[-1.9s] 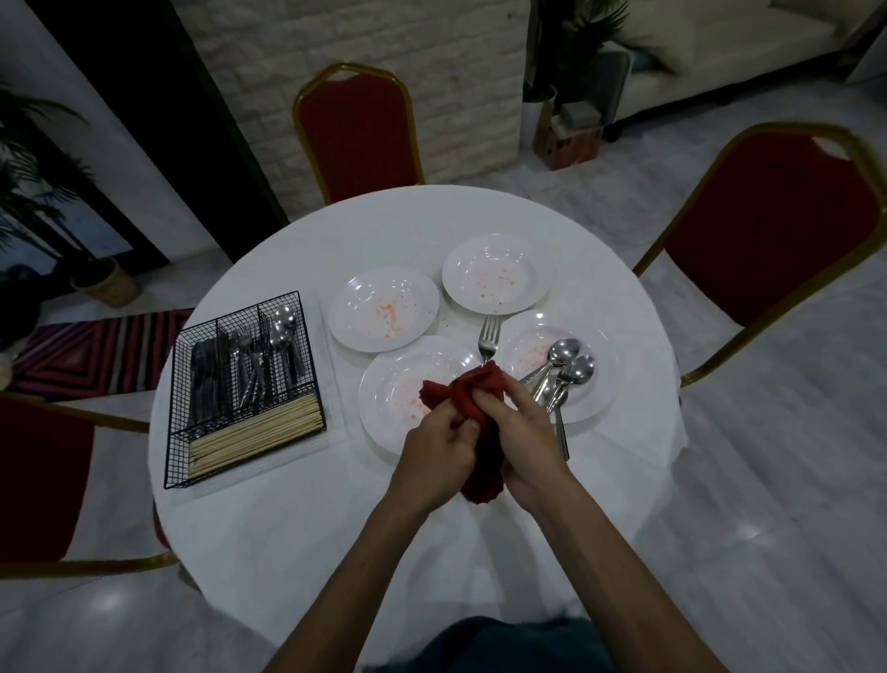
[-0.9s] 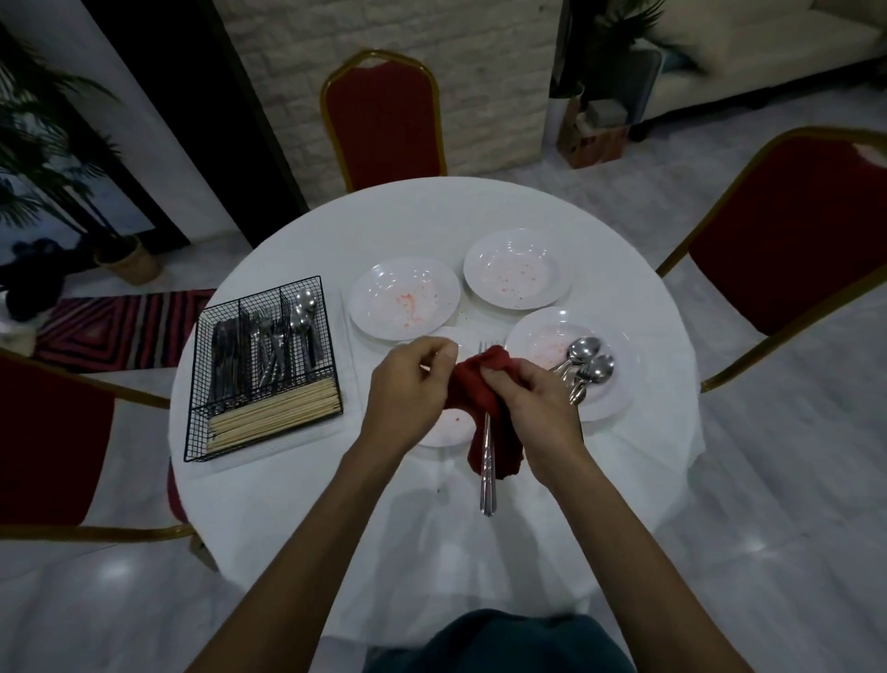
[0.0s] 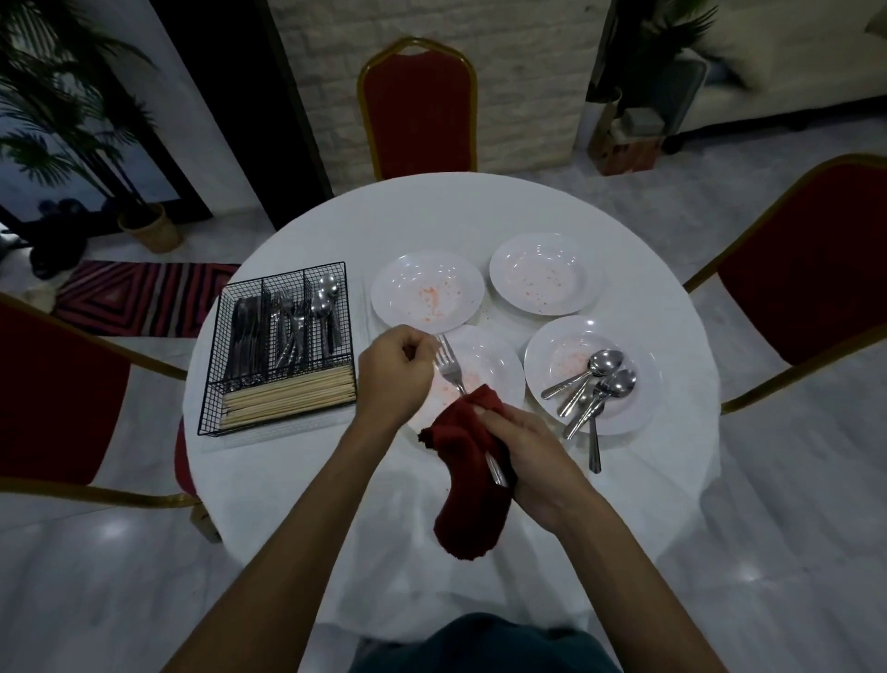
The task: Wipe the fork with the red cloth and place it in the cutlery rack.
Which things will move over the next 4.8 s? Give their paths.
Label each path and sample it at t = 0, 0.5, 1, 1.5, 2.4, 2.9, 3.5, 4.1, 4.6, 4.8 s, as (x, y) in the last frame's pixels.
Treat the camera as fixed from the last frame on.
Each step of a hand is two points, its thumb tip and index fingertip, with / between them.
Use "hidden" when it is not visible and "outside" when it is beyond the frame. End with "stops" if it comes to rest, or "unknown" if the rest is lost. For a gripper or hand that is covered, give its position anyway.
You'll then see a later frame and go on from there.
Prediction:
red cloth: (468, 469) (452, 460) (375, 450) (392, 431) (583, 478) (629, 526) (589, 532) (584, 434) (546, 419) (542, 408)
metal fork: (470, 409) (430, 399) (311, 356) (268, 325) hidden hidden hidden hidden hidden hidden
left hand: (430, 339)/(436, 350) (387, 333)/(396, 350) (317, 359)/(325, 363) (280, 326)/(286, 339) (539, 405)/(551, 403) (586, 430)/(576, 431) (542, 430)/(551, 432) (573, 462)/(588, 479) (543, 451)/(557, 476) (555, 444)/(556, 477)
right hand: (472, 410)/(454, 412) (442, 412)/(430, 416) (370, 418)/(363, 419) (402, 393)/(393, 393) (601, 440)/(586, 435) (656, 491)/(638, 481) (610, 505)/(611, 480) (612, 406)/(577, 405) (548, 409)/(538, 430) (577, 391)/(561, 399)

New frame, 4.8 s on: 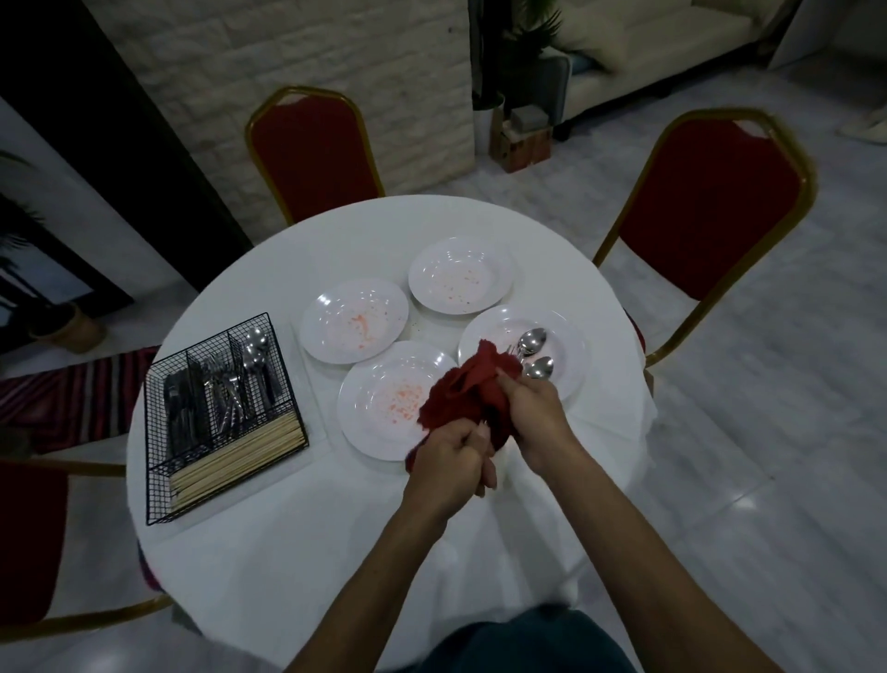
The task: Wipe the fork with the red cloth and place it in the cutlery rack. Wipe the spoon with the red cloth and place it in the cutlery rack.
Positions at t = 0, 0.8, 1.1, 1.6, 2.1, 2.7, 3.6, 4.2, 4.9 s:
red cloth: (468, 398) (503, 396) (448, 425) (428, 414) (466, 393) (433, 430) (348, 476) (306, 475) (352, 452)
metal fork: (485, 402) (406, 439) (436, 423) (428, 424) (456, 425) (434, 414) (314, 434) (203, 399) (218, 386)
left hand: (481, 428)/(488, 458) (390, 469)/(405, 495) (423, 451)/(442, 478) (424, 448)/(438, 477) (441, 444)/(449, 481) (385, 408)/(393, 420) (290, 411)/(302, 420) (220, 402)/(217, 403) (271, 391)/(275, 381)
right hand: (495, 374)/(483, 385) (509, 394)/(503, 389) (470, 404)/(461, 407) (430, 415)/(418, 421) (473, 374)/(466, 376) (429, 408)/(418, 414) (331, 448)/(325, 452) (297, 443)/(294, 447) (357, 412)/(353, 418)

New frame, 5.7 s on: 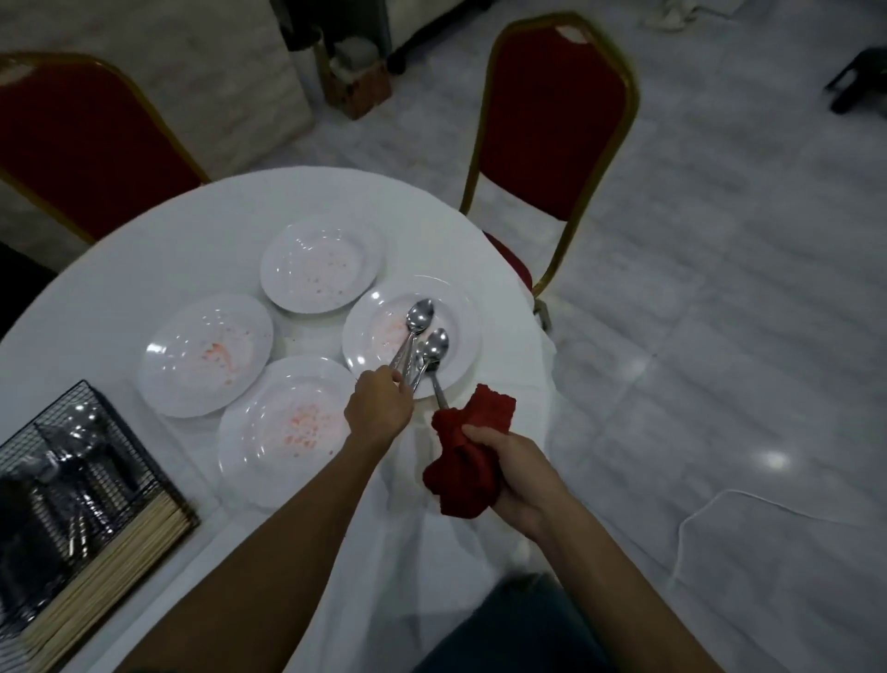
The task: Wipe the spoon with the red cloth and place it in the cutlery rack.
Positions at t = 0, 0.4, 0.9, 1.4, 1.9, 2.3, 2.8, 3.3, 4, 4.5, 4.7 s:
red cloth: (467, 455) (491, 467) (461, 460) (400, 388) (310, 429) (359, 514) (278, 464) (298, 519) (206, 631) (147, 604) (163, 581)
metal spoon: (423, 364) (423, 367) (404, 398) (359, 438) (309, 481) (279, 498) (282, 447) (308, 504) (143, 588) (92, 550) (54, 512)
left hand: (404, 379)/(399, 377) (422, 381)/(398, 380) (399, 414)/(400, 428) (357, 482)/(358, 518) (289, 510)/(279, 558) (213, 509)/(193, 539) (297, 513)/(314, 515) (203, 537)/(220, 550) (85, 588)/(100, 588) (126, 564)/(128, 561) (80, 520)/(88, 524)
right hand: (460, 436)/(454, 437) (488, 447)/(480, 444) (481, 426)/(464, 423) (432, 360)/(385, 362) (318, 407)/(310, 405) (351, 495)/(360, 497) (287, 418)/(267, 439) (279, 492)/(271, 493) (169, 605)/(167, 607) (132, 572)/(123, 572) (150, 550)/(142, 547)

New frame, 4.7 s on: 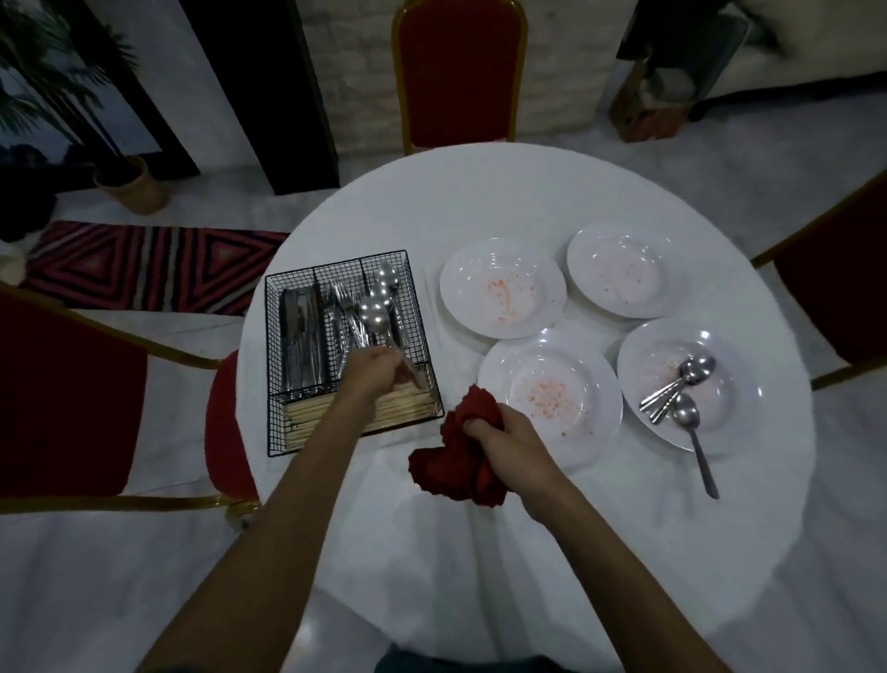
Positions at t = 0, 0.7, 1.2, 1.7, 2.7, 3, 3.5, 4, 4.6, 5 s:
red cloth: (464, 455) (558, 488) (691, 507) (806, 553) (810, 563) (832, 511) (792, 464) (791, 545) (690, 534) (585, 539)
metal spoon: (392, 344) (397, 321) hidden hidden hidden hidden hidden hidden hidden hidden
metal spoon: (696, 444) (696, 444) (696, 444) (698, 443) (694, 477) (740, 454) (754, 460) (697, 443) (623, 446) (518, 431)
left hand: (398, 361)/(410, 369) (419, 353)/(423, 346) (619, 429)/(622, 427) (723, 484)/(725, 494) (724, 470)/(713, 472) (758, 466)/(743, 477) (804, 514)/(803, 526) (723, 389)/(723, 406) (621, 411)/(628, 432) (499, 394)/(493, 400)
right hand: (468, 426)/(458, 418) (571, 461)/(557, 456) (708, 479)/(689, 473) (823, 523)/(794, 522) (784, 528)/(759, 519) (821, 475)/(803, 470) (823, 428)/(791, 424) (776, 491)/(747, 489) (664, 473)/(651, 467) (565, 479)/(557, 477)

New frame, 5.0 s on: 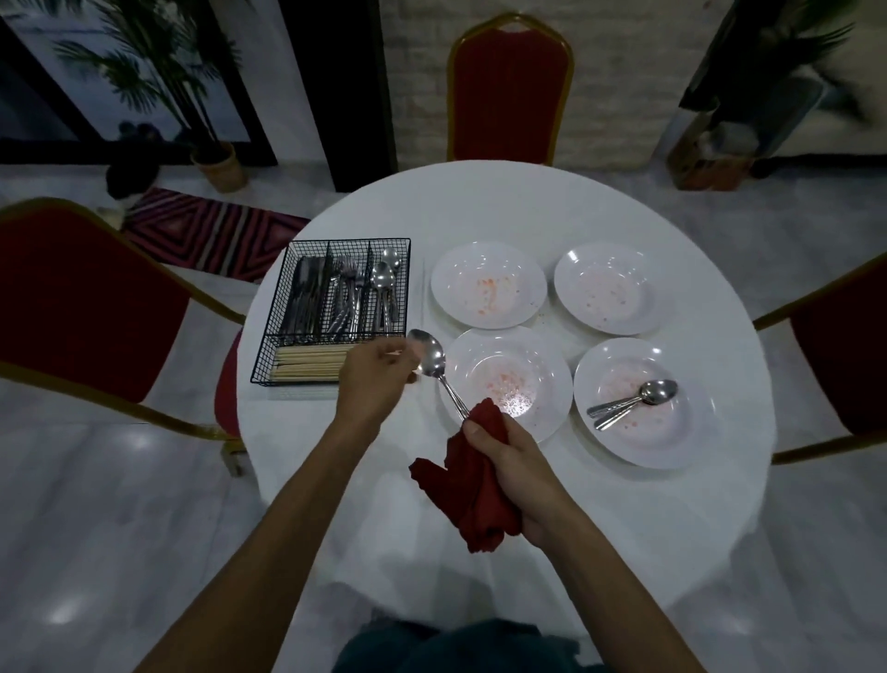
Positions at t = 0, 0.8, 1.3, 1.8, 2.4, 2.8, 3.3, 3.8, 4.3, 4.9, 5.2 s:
red cloth: (471, 482) (439, 442) (470, 438) (590, 476) (700, 528) (698, 520) (697, 533) (703, 543) (737, 509) (724, 471) (721, 555)
metal spoon: (450, 393) (386, 303) stops
metal spoon: hidden hidden (625, 406) (625, 406) (634, 400) (620, 419) (624, 447) (641, 451) (650, 435) (689, 490) (674, 498)
metal spoon: hidden hidden hidden hidden (630, 402) (616, 421) (619, 448) (637, 452) (642, 443) stops
metal spoon: hidden hidden hidden hidden (630, 399) (616, 416) stops
left hand: (424, 344)/(421, 351) (387, 308)/(388, 314) (391, 318)/(393, 315) (548, 390)/(558, 391) (617, 414)/(607, 418) (606, 443)/(594, 448) (617, 469)/(613, 475) (640, 482)/(620, 479) (646, 457)/(643, 465) (704, 504)/(699, 516) (647, 475)/(639, 480)
right hand: (463, 425)/(464, 428) (449, 402)/(442, 410) (491, 397)/(478, 405) (610, 441)/(593, 442) (719, 487)/(704, 485) (710, 483)/(701, 479) (711, 496)/(700, 493) (711, 502)/(704, 501) (782, 477)/(744, 479) (743, 462)/(731, 448) (716, 529)/(696, 512)

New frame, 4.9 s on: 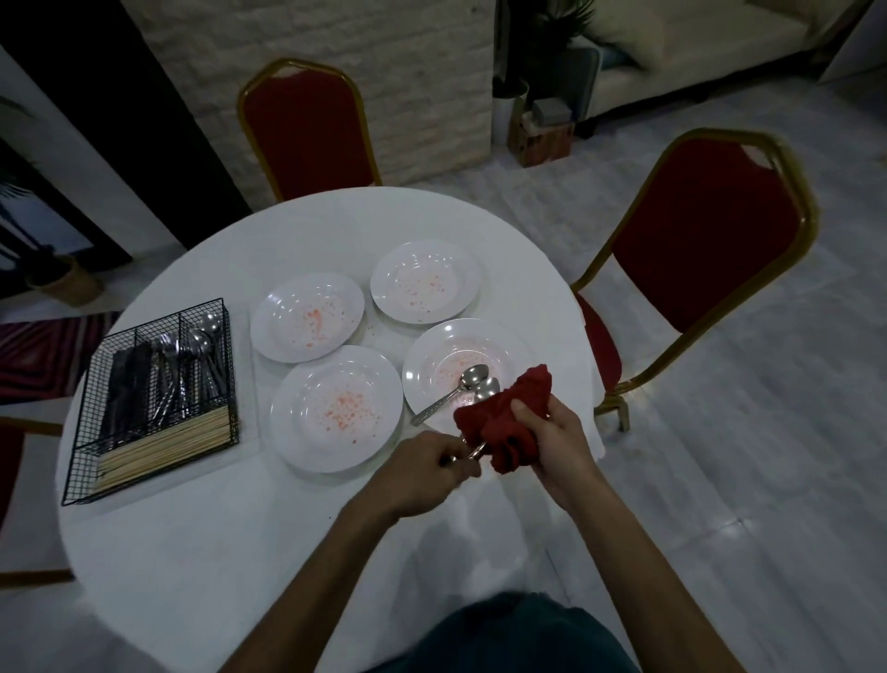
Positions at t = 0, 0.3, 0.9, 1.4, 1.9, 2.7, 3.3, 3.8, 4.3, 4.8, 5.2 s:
red cloth: (504, 419) (520, 498) (498, 402) (444, 478) (414, 496) (240, 502) (238, 480) (296, 487) (394, 490) (518, 485) (536, 432)
metal spoon: (481, 448) (469, 461) (474, 430) (471, 483) (409, 451) (241, 445) (201, 363) (210, 372) stops
metal spoon: (474, 411) (474, 411) (474, 411) (474, 411) (474, 411) (474, 411) (474, 411) (474, 411) (474, 411) (478, 415) (487, 397)
left hand: (476, 459)/(480, 471) (427, 452)/(424, 459) (474, 450)/(484, 462) (439, 400)/(450, 413) (360, 396)/(369, 415) (221, 452)/(232, 457) (186, 383)/(186, 378) (212, 395)/(218, 385) (373, 440)/(380, 435) (469, 446)/(450, 445) (480, 440)/(483, 448)
right hand: (515, 406)/(507, 396) (507, 475)/(495, 466) (516, 386)/(504, 385) (458, 415)/(439, 415) (396, 443)/(400, 452) (232, 453)/(236, 460) (241, 438)/(246, 442) (301, 446)/(305, 452) (402, 453)/(398, 456) (532, 452)/(525, 448) (560, 411)/(542, 404)

